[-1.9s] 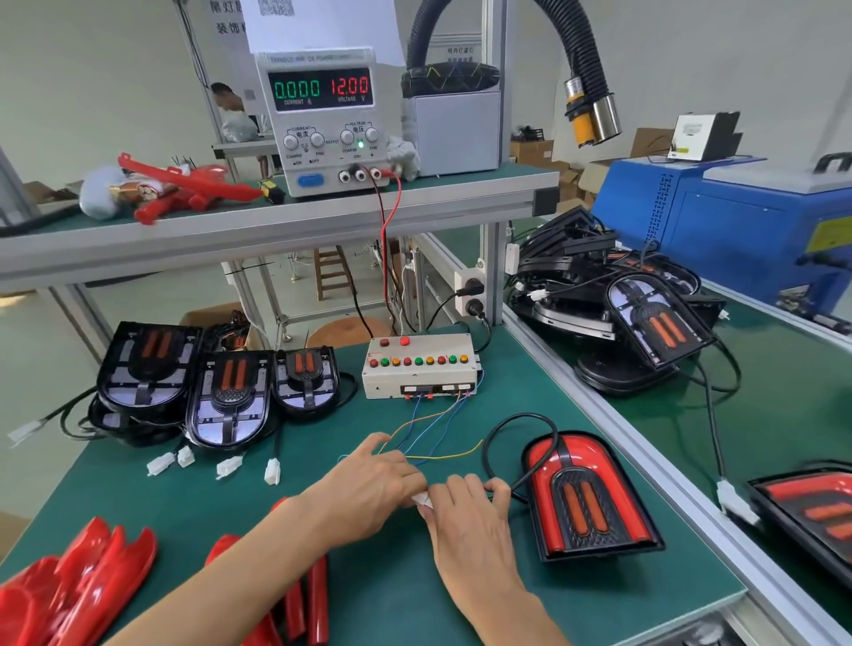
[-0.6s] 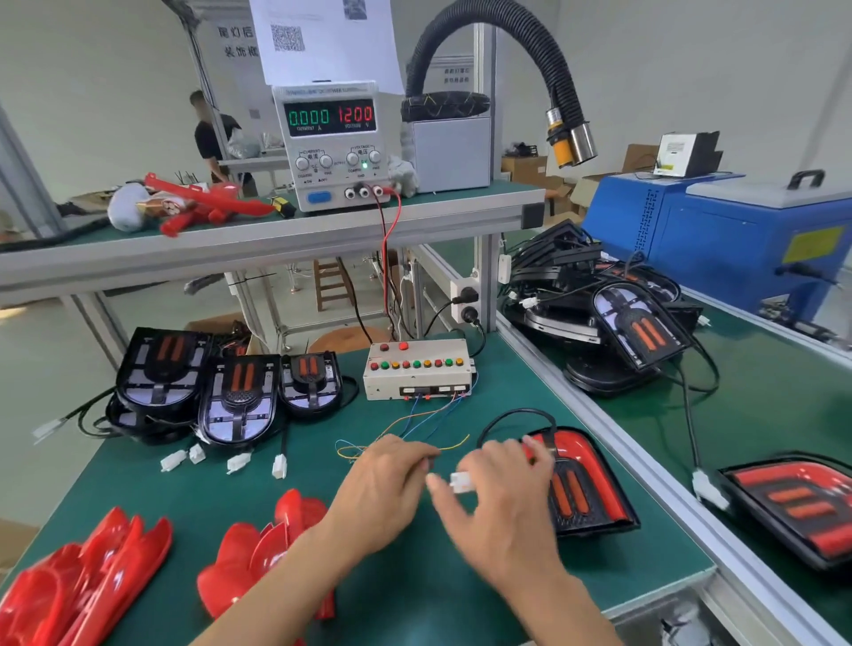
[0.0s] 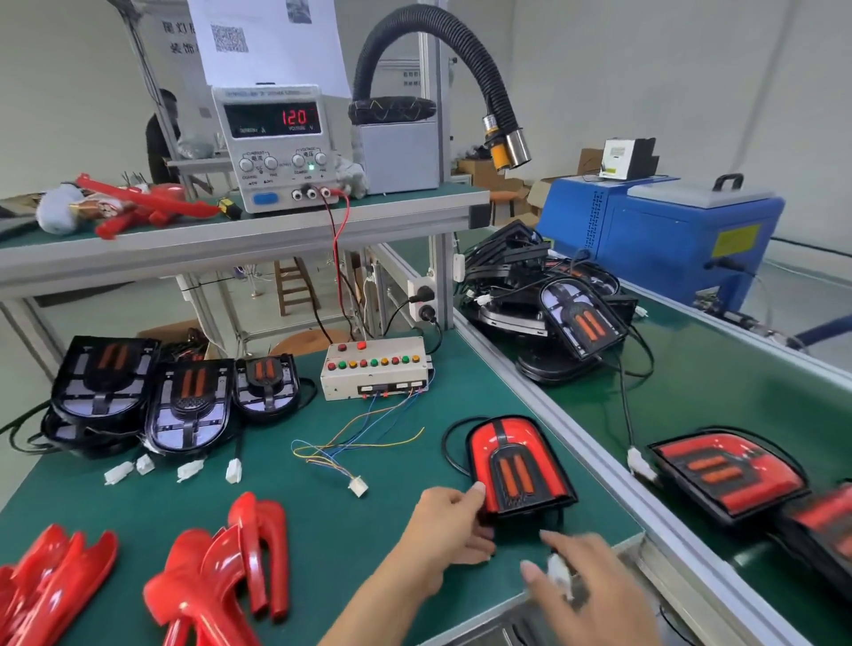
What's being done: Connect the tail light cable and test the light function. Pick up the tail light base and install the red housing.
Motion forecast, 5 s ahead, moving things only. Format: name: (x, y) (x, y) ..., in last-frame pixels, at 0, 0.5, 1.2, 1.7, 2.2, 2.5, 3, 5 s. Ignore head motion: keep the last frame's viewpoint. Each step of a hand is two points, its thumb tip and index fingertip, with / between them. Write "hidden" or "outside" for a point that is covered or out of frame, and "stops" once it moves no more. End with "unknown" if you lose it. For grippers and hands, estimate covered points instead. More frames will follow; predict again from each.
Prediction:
red and black tail light with cable: (516, 466) (525, 463) (519, 465) (602, 442) (747, 425) (741, 435) (727, 435) hidden
left hand: (482, 484)/(485, 517) (514, 493)/(505, 516) (496, 497)/(499, 514) (550, 437)/(550, 435) (565, 506)/(584, 517) (564, 527)/(589, 530) (545, 520)/(571, 531) unknown
right hand: (518, 580)/(528, 545) (509, 536)/(505, 539) (556, 467)/(560, 464) (618, 450)/(607, 445) (739, 423)/(742, 429) (745, 430)/(750, 435) (755, 431)/(775, 467) unknown

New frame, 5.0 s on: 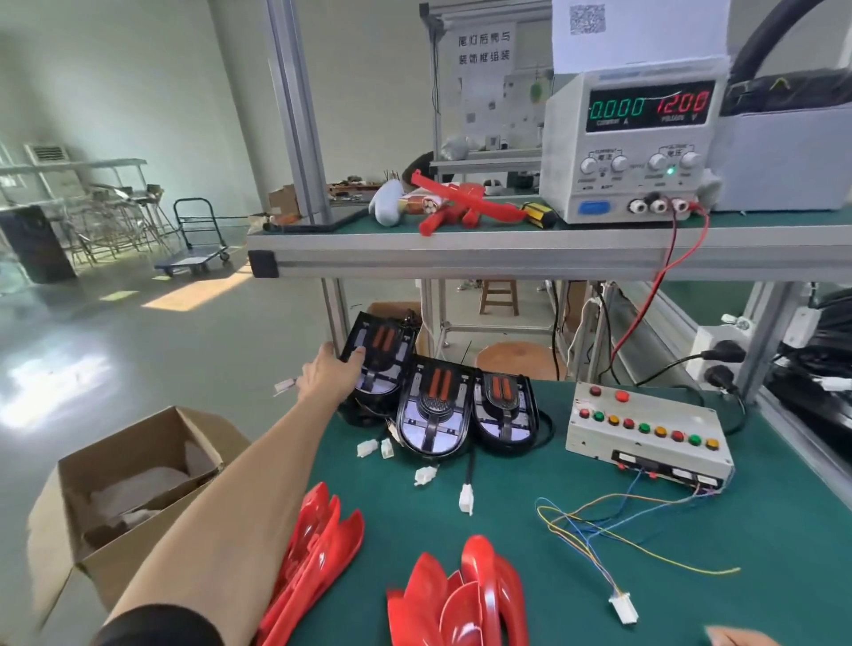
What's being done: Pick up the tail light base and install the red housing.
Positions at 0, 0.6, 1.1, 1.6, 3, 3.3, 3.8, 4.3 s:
black tail light base with cable: hidden hidden hidden (343, 361) outside outside outside outside

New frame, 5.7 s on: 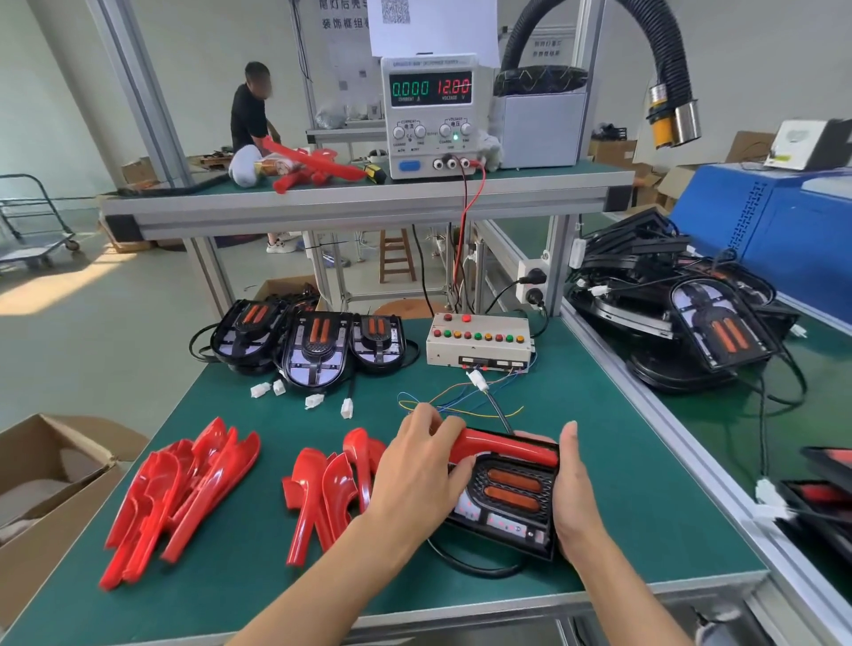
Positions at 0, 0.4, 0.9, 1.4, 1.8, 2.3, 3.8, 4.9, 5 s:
black tail light base with cable: (501, 493) (499, 494) (501, 492) (497, 494) (495, 493) (497, 490) (468, 472) stops
curved red plastic housing: (495, 446) (495, 448) (489, 445) (482, 444) (482, 441) (484, 438) (448, 414) (455, 417) (455, 415)
left hand: (473, 455)/(460, 430) (476, 454)/(463, 428) (477, 464)/(460, 421) (460, 433)/(460, 452) (460, 433)/(463, 446) (464, 433)/(462, 439) (440, 423)/(449, 414) (449, 419)/(456, 410) (452, 418)/(457, 411)
right hand: (561, 422)/(506, 437) (550, 423)/(506, 434) (521, 447)/(511, 439) (531, 450)/(518, 441) (533, 447)/(518, 439) (537, 448)/(520, 442) (460, 415)/(472, 435) (467, 425)/(460, 414) (467, 427)/(462, 416)

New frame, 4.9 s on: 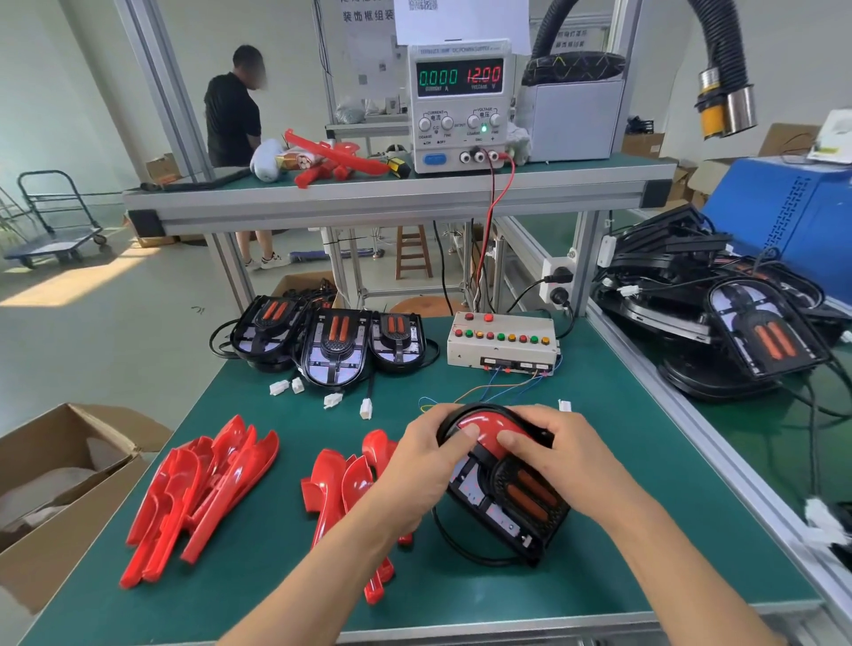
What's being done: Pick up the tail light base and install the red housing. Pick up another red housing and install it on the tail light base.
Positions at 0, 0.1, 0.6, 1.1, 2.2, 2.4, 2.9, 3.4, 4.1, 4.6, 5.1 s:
black tail light base with cable: (505, 484) (502, 483) (529, 461) (530, 472) (522, 477) (521, 476) (524, 475) (524, 476) (525, 475) (530, 469) (521, 471)
curved red plastic housing: (494, 433) (493, 431) (550, 429) (551, 447) (544, 450) (544, 451) (547, 450) (548, 451) (549, 451) (557, 445) (534, 435)
curved red plastic housing: (224, 449) (224, 449) (224, 449) (224, 449) (220, 451) (284, 413) (487, 436) (490, 441) stops
left hand: (475, 426)/(482, 416) (479, 425)/(484, 417) (429, 369)/(467, 396) (255, 461)/(259, 462) (217, 469)/(206, 485) (279, 429)/(279, 441) (491, 440)/(475, 433) (502, 457)/(482, 420) (493, 463)/(479, 425) (512, 466)/(479, 425) (506, 466)/(484, 445)
right hand: (494, 433)/(487, 421) (494, 435)/(490, 424) (537, 429)/(527, 443) (547, 463)/(526, 456) (545, 465)/(527, 451) (542, 466)/(527, 451) (542, 465)/(528, 455) (545, 462)/(528, 450) (548, 461)/(533, 449) (552, 457)/(535, 446) (490, 421)/(506, 408)

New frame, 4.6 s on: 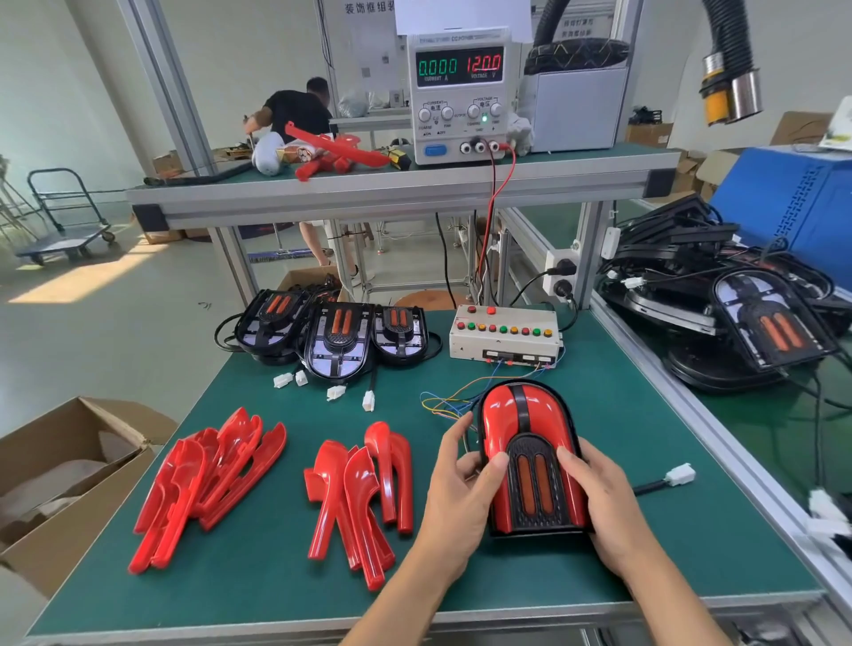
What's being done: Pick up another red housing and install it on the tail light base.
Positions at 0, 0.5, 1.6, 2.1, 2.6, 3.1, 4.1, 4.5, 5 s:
black tail light base with cable: (530, 459) (520, 461) stops
curved red plastic housing: (556, 436) (533, 425) hidden hidden (552, 478) (549, 474) (546, 451) stops
curved red plastic housing: (499, 436) (495, 435) (494, 438) (492, 440) (487, 437) stops
left hand: (511, 456)/(480, 416) (505, 457)/(484, 436) (497, 449)/(480, 432) (499, 448)/(479, 431) (488, 452)/(478, 436) (483, 446)/(479, 435) (482, 444)/(486, 432) (479, 451)/(485, 433) (483, 459)/(482, 436)
right hand: (552, 448)/(535, 437) (490, 412)/(506, 399) (486, 406)/(511, 414) (468, 407)/(502, 401) (484, 400)/(494, 372) (468, 428)/(475, 373) (482, 399)/(478, 388) stops

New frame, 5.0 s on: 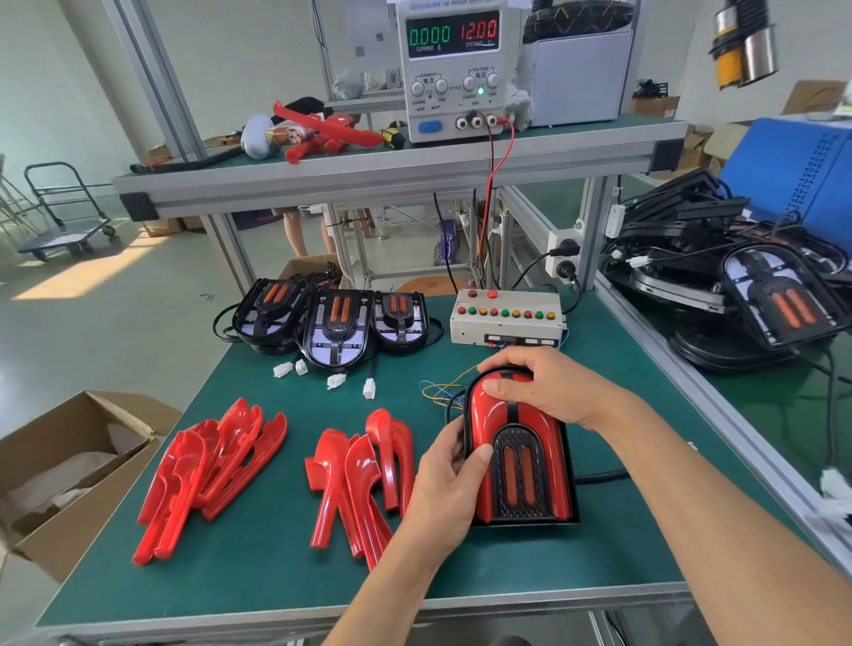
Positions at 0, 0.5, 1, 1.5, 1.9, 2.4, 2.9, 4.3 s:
left hand: (485, 445)/(484, 422) (484, 446)/(480, 422) (484, 449)/(481, 420) (487, 442)/(481, 415) (492, 419)/(501, 422) (501, 426)/(500, 422) (496, 421)/(504, 418) (497, 392)/(506, 425)
right hand: (483, 382)/(477, 370) (479, 387)/(474, 374) (464, 414)/(476, 384) (463, 414)/(476, 382) (465, 410)/(477, 385) (483, 389)/(481, 389) (491, 395)/(490, 381) (506, 381)/(499, 385)

